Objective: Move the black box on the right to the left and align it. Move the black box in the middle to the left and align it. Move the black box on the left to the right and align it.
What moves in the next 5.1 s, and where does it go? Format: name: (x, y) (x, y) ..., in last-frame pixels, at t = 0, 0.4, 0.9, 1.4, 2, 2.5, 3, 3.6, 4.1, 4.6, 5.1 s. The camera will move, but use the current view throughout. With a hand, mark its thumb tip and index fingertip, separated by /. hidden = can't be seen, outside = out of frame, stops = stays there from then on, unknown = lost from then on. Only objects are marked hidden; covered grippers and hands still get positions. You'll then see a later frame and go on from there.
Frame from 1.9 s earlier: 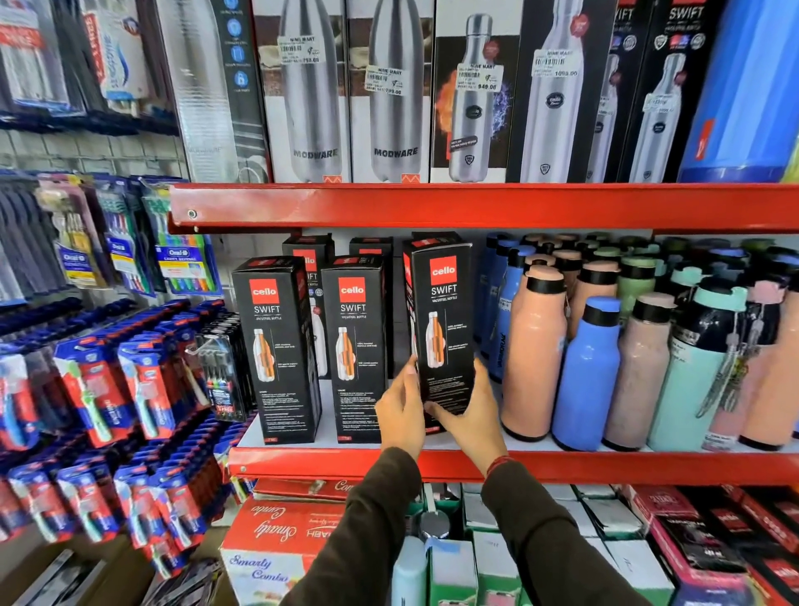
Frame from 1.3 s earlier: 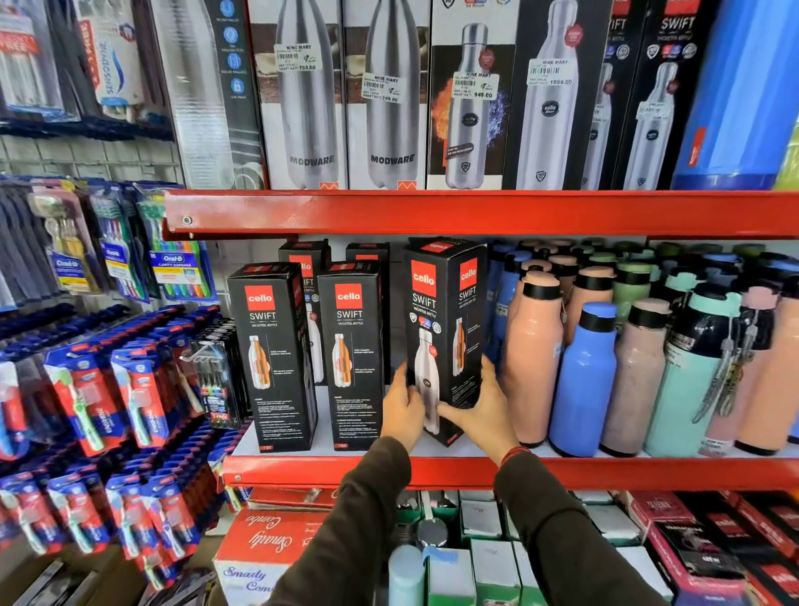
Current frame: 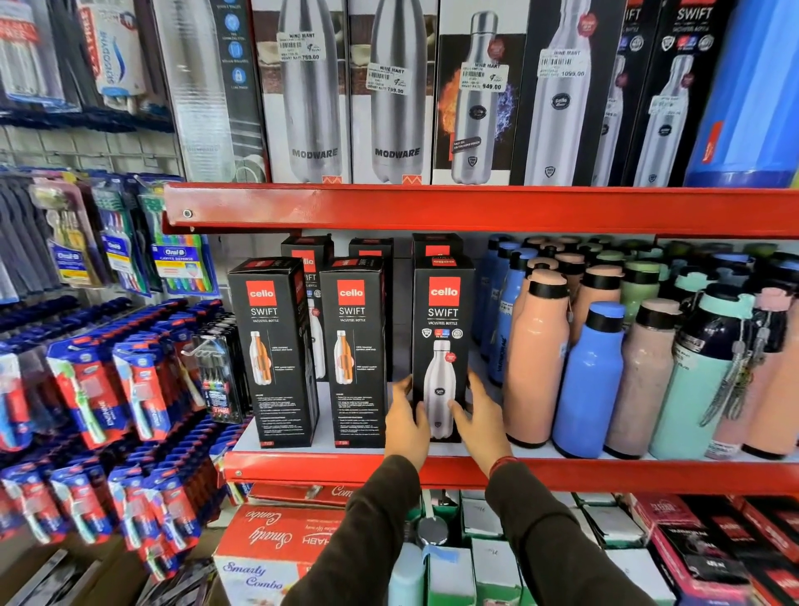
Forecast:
black Cello Swift bottle box: (356, 352) (356, 352) (356, 352) (351, 342) (368, 336) (358, 344) (362, 348) (368, 346) stops
black Cello Swift bottle box: (276, 352) (276, 352) (276, 352) (276, 352) (276, 352) (276, 352) (276, 352) (276, 352) (276, 352) (268, 339) (265, 332)
left hand: (419, 404)/(411, 378) (416, 410)/(411, 384) (339, 394)/(320, 365) (323, 378)/(329, 364) (331, 374)/(328, 355) (335, 388)/(330, 374) (338, 396)/(332, 383) (340, 396)/(328, 372) (253, 393)/(235, 372) (245, 379)/(250, 365) (234, 376)/(233, 354)
right hand: (454, 403)/(465, 367) (459, 406)/(467, 384) (379, 413)/(392, 380) (348, 414)/(374, 369) (334, 404)/(385, 362) (365, 409)/(387, 359) (378, 409)/(388, 370) (385, 405)/(392, 382) (298, 408)/(312, 376) (255, 415)/(295, 365) (240, 405)/(290, 354)

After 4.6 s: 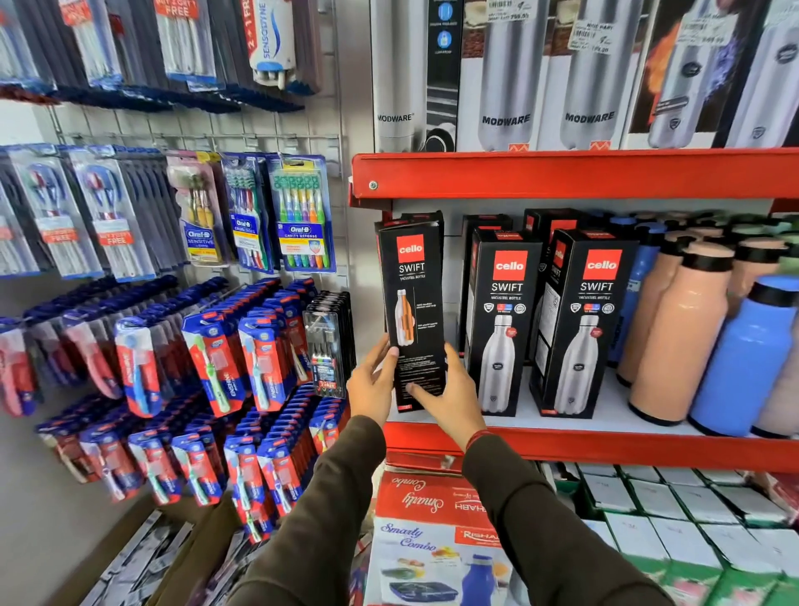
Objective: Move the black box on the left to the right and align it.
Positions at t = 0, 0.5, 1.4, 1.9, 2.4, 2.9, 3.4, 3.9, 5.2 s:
left hand: (399, 351)/(394, 339) (377, 349)/(368, 329) (399, 364)/(391, 347) (377, 354)/(391, 344) (373, 366)/(392, 356) (392, 378)/(379, 361) (481, 355)/(464, 341) (480, 366)/(476, 348) (573, 349)/(550, 342)
right hand: (409, 386)/(438, 339) (396, 376)/(436, 328) (431, 383)/(438, 338) (440, 381)/(446, 349) (452, 395)/(444, 363) (484, 395)/(478, 364) (525, 372)/(527, 355) (547, 390)/(533, 365) (615, 373)/(605, 354)

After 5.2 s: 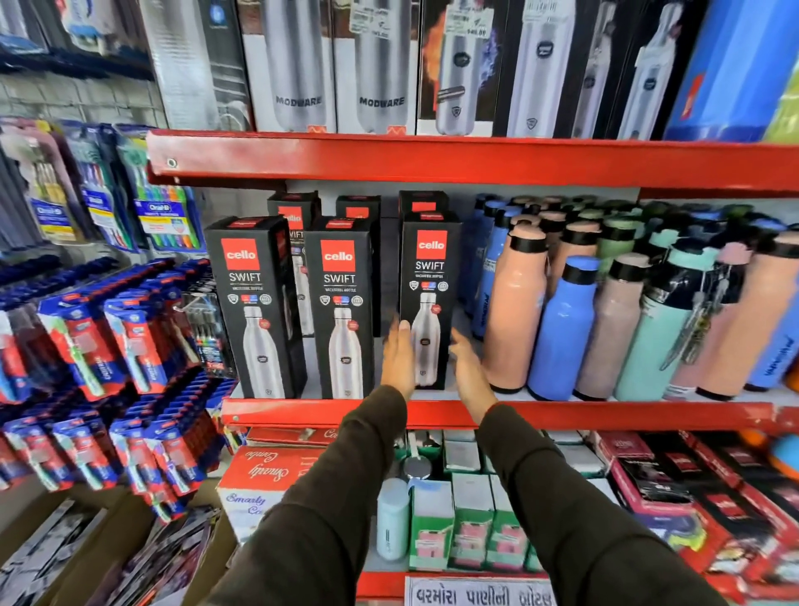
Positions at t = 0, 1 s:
left hand: (406, 325)/(397, 319) (400, 348)/(395, 332)
right hand: (449, 347)/(450, 329) (456, 369)/(450, 345)

